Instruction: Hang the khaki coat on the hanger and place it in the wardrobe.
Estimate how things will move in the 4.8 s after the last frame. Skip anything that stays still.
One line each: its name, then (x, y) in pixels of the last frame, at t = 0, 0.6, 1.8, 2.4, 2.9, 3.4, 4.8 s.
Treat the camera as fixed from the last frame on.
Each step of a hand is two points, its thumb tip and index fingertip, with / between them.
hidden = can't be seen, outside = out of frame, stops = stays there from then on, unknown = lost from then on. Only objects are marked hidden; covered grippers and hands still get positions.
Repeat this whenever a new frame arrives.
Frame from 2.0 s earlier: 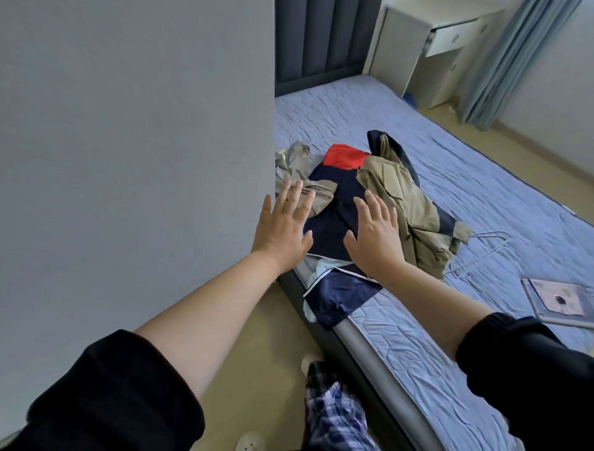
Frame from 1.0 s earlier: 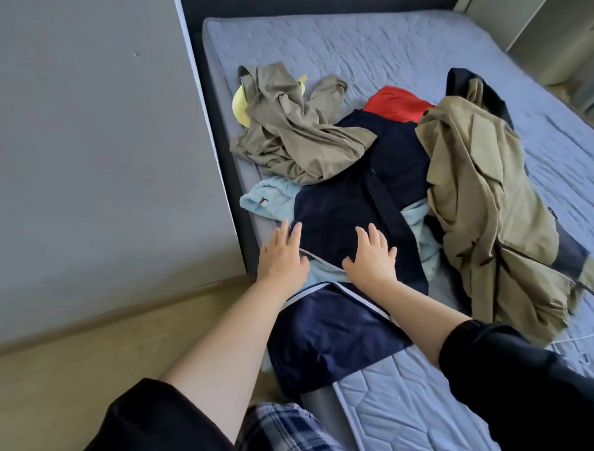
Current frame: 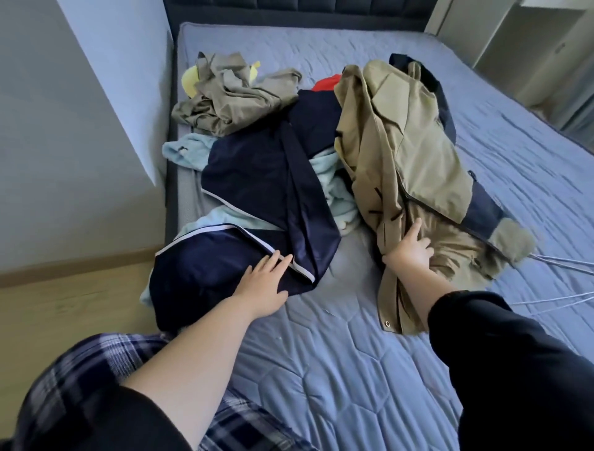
khaki and black coat: (422, 186) (325, 196) (315, 215) (319, 230) (295, 199) (210, 93) (284, 260)
left hand: (285, 289)/(289, 252) (201, 207)/(218, 205) (217, 222)/(220, 238) (230, 238)/(240, 230) (184, 182)/(164, 138) (105, 50)/outside (205, 211)/(191, 210)
right hand: (386, 261)/(421, 222) (242, 234)/(265, 244) (328, 230)/(324, 221) (299, 217)/(293, 214) (270, 126)/(271, 124) outside (247, 143)/(240, 138)

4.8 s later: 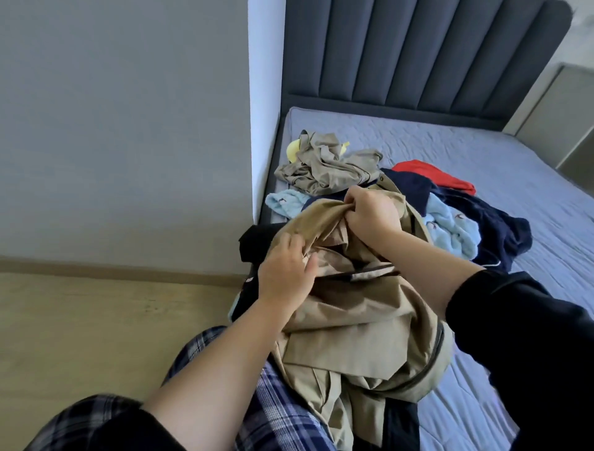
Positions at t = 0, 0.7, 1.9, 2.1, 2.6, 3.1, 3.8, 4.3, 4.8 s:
khaki and black coat: (353, 312) hidden outside outside outside outside outside hidden outside

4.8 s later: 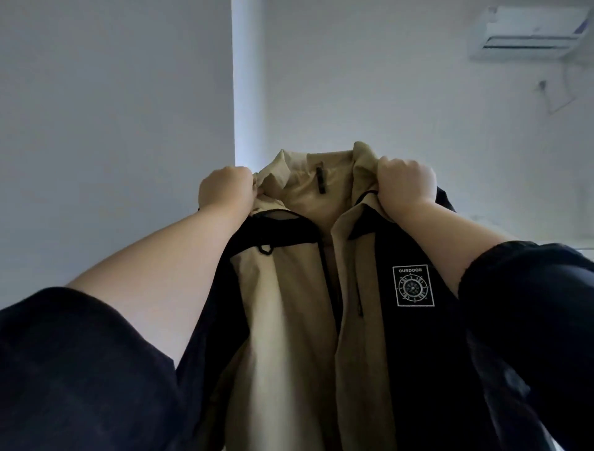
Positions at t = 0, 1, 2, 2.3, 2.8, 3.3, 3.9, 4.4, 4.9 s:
khaki and black coat: (329, 307) outside outside outside outside outside outside outside outside
left hand: (249, 184)/(242, 191) (289, 440)/(290, 402) outside outside outside outside outside outside outside
right hand: (392, 174)/(388, 177) (328, 413)/(326, 387) outside outside outside outside outside outside outside

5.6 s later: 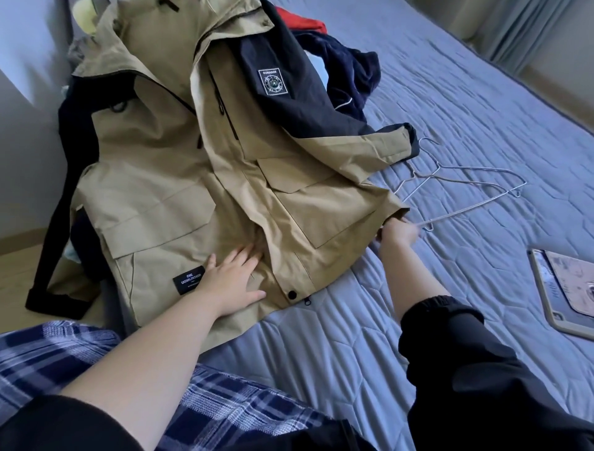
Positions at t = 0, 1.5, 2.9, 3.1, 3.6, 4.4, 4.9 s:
pale pink wire hanger: (444, 199) (444, 199) (447, 196) (460, 198) (469, 211) (437, 158) (149, 62)
pale blue wire hanger: (461, 193) (461, 193) (461, 193) (482, 185) (482, 195) stops
left hand: (267, 288)/(260, 246) (179, 267)/(170, 243) (321, 265)/(323, 236) (319, 264)/(322, 236) (318, 265)/(321, 236) (275, 249)/(278, 233) (182, 201)/(182, 184)
right hand: (393, 225)/(388, 220) (227, 197)/(226, 182) (394, 211)/(400, 214) (410, 209)/(408, 208) (401, 222)/(405, 224) (352, 176)/(352, 173) (253, 167)/(236, 167)

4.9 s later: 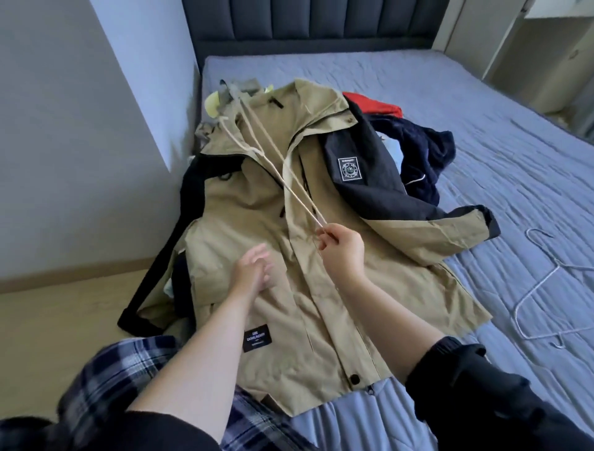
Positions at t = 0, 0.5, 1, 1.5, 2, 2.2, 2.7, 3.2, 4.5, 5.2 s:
khaki and black coat: (306, 242) (306, 242) (306, 242) (306, 242) (297, 215) (290, 218) (277, 237) (263, 250) (291, 263) (287, 265)
pale pink wire hanger: (269, 163) (262, 207) (287, 208) (303, 157) (315, 134) (309, 137) (279, 166) (243, 172) (180, 172) (169, 183)
left hand: (263, 259)/(264, 244) (184, 232)/(197, 210) (205, 235)/(225, 237) (221, 181)/(225, 176) (220, 152)/(226, 152) (216, 163)/(215, 158) (233, 222)/(237, 203) (166, 201)/(146, 202) (168, 210)/(173, 224) (178, 215)/(186, 226)
right hand: (329, 239)/(314, 237) (353, 208)/(350, 213) (295, 178)/(309, 186) (337, 131)/(333, 147) (349, 104)/(344, 122) (327, 96)/(327, 114) (239, 125)/(249, 155) (206, 152)/(222, 165) (302, 157)/(303, 163) (231, 180)/(227, 172)

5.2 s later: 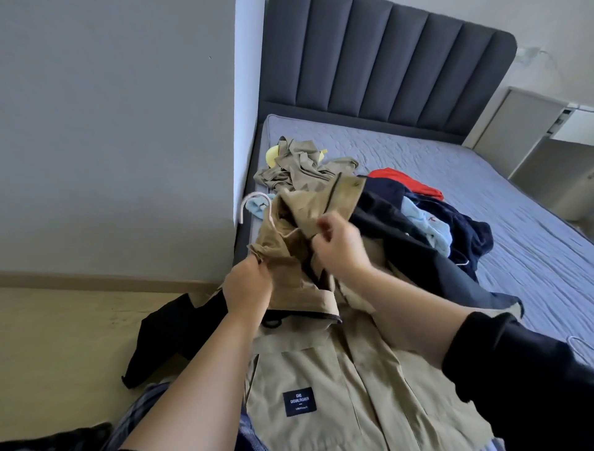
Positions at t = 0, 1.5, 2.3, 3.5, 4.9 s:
khaki and black coat: (339, 325) hidden hidden outside hidden
pale pink wire hanger: (283, 232) outside outside outside outside
left hand: (257, 256)/(260, 267) outside outside outside unknown
right hand: (318, 236)/(315, 228) outside outside outside outside

